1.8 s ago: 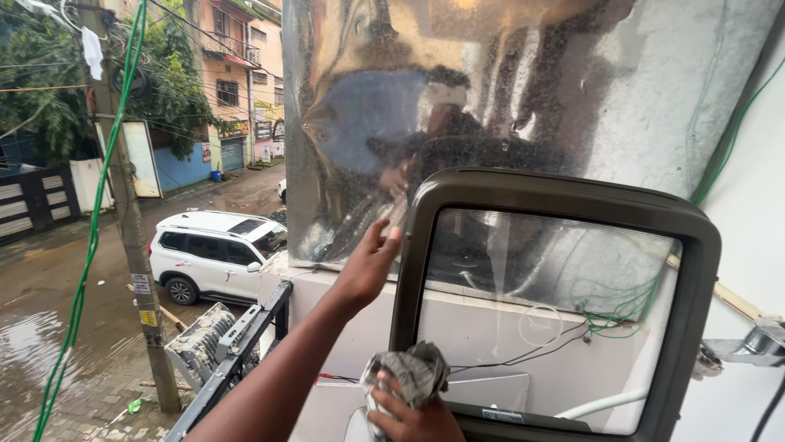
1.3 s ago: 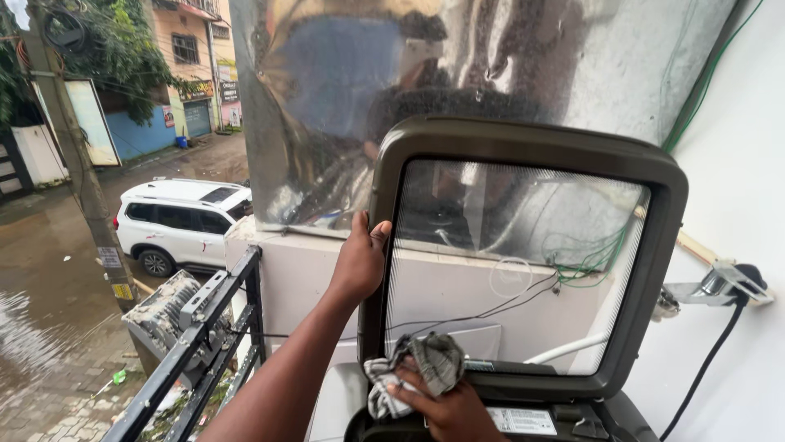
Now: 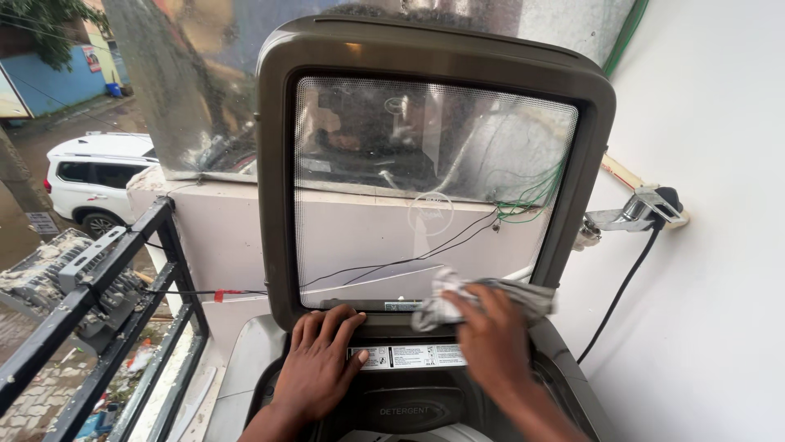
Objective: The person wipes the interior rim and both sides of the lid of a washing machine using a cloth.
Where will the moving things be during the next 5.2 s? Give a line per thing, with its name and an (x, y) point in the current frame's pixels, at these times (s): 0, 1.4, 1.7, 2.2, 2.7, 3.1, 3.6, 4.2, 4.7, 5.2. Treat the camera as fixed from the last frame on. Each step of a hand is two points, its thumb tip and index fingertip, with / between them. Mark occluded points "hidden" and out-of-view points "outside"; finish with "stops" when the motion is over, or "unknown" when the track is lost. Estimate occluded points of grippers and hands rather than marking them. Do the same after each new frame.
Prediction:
grey checked cloth: (481, 302) (484, 312) (432, 322) (513, 309) (515, 325) (423, 351) (469, 348) (256, 392) (254, 358) (246, 379)
left hand: (364, 351)/(360, 311) (368, 354)/(354, 310) (367, 357)/(357, 311) (367, 365)/(355, 312) (371, 374)/(356, 311) (357, 387)/(352, 333) (310, 418)/(288, 384) (275, 429)/(242, 404) (245, 435)/(218, 413) outside
right hand: (468, 328)/(443, 299) (472, 337)/(444, 317) (432, 351)/(402, 341) (514, 334)/(488, 314) (496, 348)/(488, 316) (376, 380)/(369, 345) (433, 373)/(433, 338) (282, 403)/(256, 373) (249, 369)/(235, 350) (270, 382)/(240, 368)

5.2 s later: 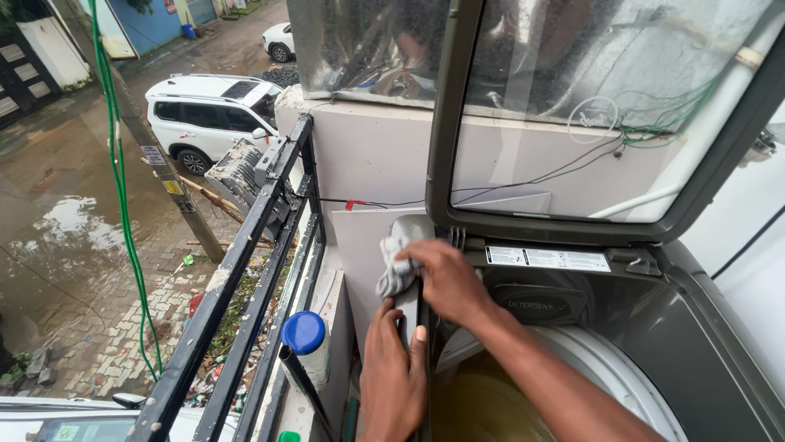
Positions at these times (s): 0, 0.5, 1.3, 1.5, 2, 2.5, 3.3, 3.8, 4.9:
grey checked cloth: (405, 262) (420, 271) (406, 306) (408, 340) (413, 311) (392, 416) outside outside outside
left hand: (418, 324)/(395, 311) (411, 329)/(382, 312) (397, 331)/(369, 319) (388, 342)/(366, 328) (377, 391)/(364, 368) outside/(345, 415) outside outside outside
right hand: (424, 266)/(399, 252) (404, 289)/(397, 268) (388, 344)/(396, 312) (401, 387)/(398, 348) (377, 359)/(383, 315) outside/(381, 434) outside outside outside

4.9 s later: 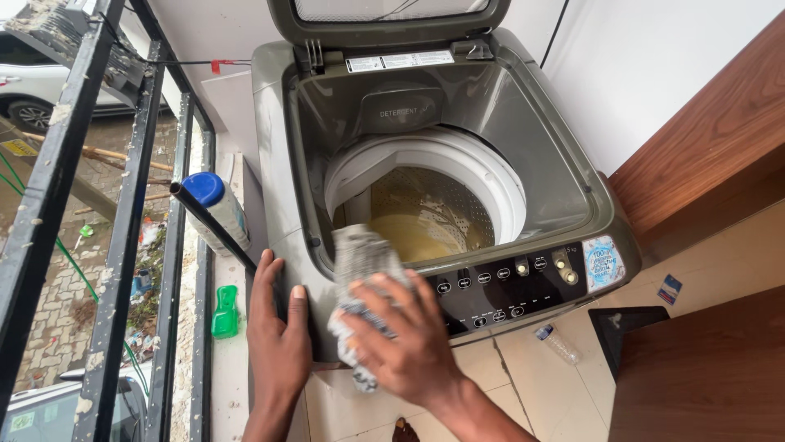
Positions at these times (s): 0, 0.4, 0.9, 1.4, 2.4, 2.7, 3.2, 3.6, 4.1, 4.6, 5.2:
grey checked cloth: (368, 301) (370, 302) (484, 273) (442, 283) (533, 263) (588, 253) (640, 253) (575, 245) (630, 239) (595, 197) (567, 162)
left hand: (297, 291)/(280, 262) (332, 276)/(333, 250) (339, 272)/(343, 268) (395, 271)/(391, 268) (457, 249)/(445, 265) (459, 247)/(446, 262) (469, 240)/(453, 250) (529, 226)/(514, 251) (526, 228)/(513, 255) (601, 222)/(567, 237) (588, 228)/(554, 246)
right hand: (351, 339)/(347, 311) (355, 314)/(359, 282) (480, 289)/(476, 265) (423, 315)/(429, 272) (519, 290)/(514, 256) (568, 278)/(570, 242) (657, 232)/(657, 213) (577, 255)/(566, 228) (632, 242)/(648, 216) (589, 190)/(594, 159) (563, 138)/(573, 116)

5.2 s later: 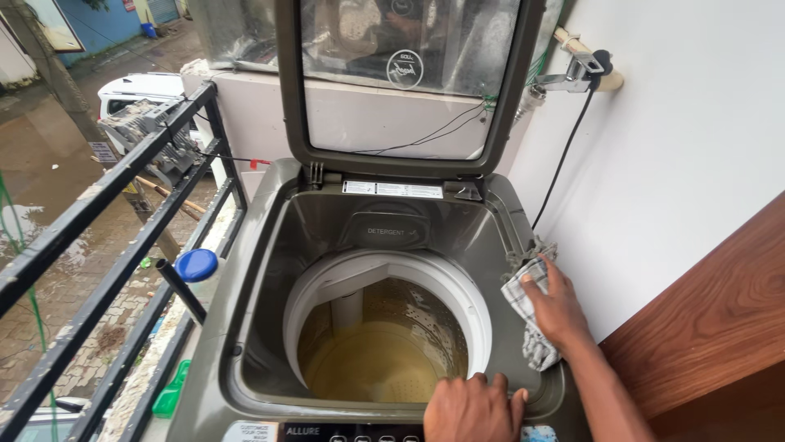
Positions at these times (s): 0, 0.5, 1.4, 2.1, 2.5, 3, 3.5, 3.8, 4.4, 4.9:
grey checked cloth: (532, 303) (553, 352) (535, 307) (553, 351) (543, 321) (532, 297) (533, 295) (521, 278) (545, 241) (510, 234)
left hand: (524, 391)/(491, 400) (528, 393)/(499, 389) (545, 392)/(524, 354) (533, 400)/(521, 335) (534, 394)/(520, 338) (547, 378)/(523, 339) (552, 390)/(525, 344) (566, 362)/(512, 323) (560, 338)/(508, 287) (555, 320)/(500, 278)
right hand: (526, 279)/(544, 257) (560, 351)/(567, 328) (525, 289)/(542, 260) (550, 339)/(565, 310) (533, 306)/(551, 277) (524, 280)/(542, 255) (525, 279)/(544, 254) (515, 262)/(532, 238) (544, 227)/(546, 221) (496, 232)/(509, 201)

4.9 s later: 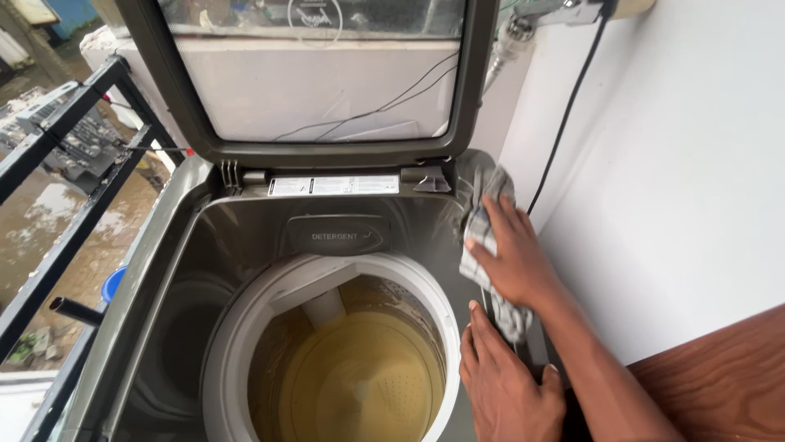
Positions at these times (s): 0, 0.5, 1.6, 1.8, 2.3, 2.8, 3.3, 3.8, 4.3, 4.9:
grey checked cloth: (491, 246) (475, 199) (515, 409) outside outside outside outside outside outside outside
left hand: (545, 377)/(473, 313) (544, 375)/(479, 313) outside outside outside outside/(124, 439) outside/(87, 405) (25, 418)/(51, 389) (36, 387)/(70, 364) (61, 373)/(83, 356)
right hand: (471, 244)/(491, 197) (454, 208)/(469, 162) outside/(516, 424) outside outside outside outside outside/(129, 429) outside outside/(105, 422)

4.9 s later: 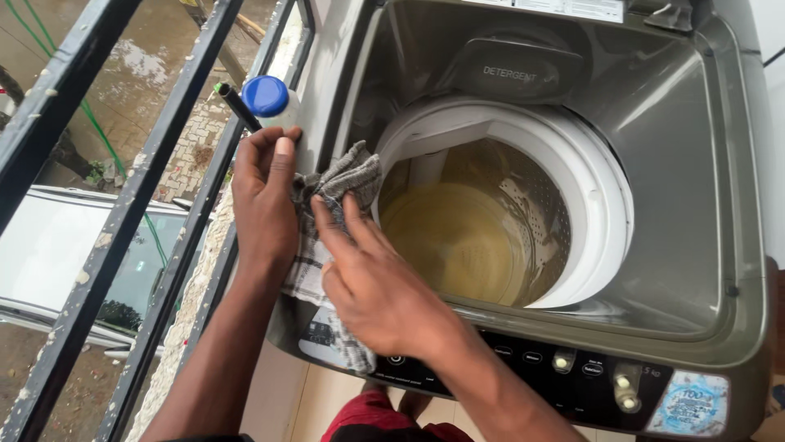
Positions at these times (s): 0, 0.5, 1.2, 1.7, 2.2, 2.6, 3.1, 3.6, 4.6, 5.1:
grey checked cloth: (329, 239) (325, 198) (362, 135) (354, 94) (387, 54) (385, 126) (390, 62) (365, 107) (359, 152) (337, 223)
left hand: (283, 145)/(287, 136) (294, 149)/(264, 125) (293, 77)/(285, 67) (321, 61)/(325, 56) (326, 70)/(318, 54) (329, 81)/(318, 56) (331, 85)/(317, 56) (317, 74)/(318, 53) (319, 119)/(307, 81) (316, 121)/(310, 86)
right hand: (326, 268)/(328, 200) (312, 223)/(330, 153) (364, 126)/(381, 70) (354, 113)/(368, 54) (378, 55)/(385, 38) (383, 114)/(393, 113) (392, 45)/(414, 51) (368, 91)/(377, 93) (358, 124)/(378, 122) (321, 213)/(366, 188)

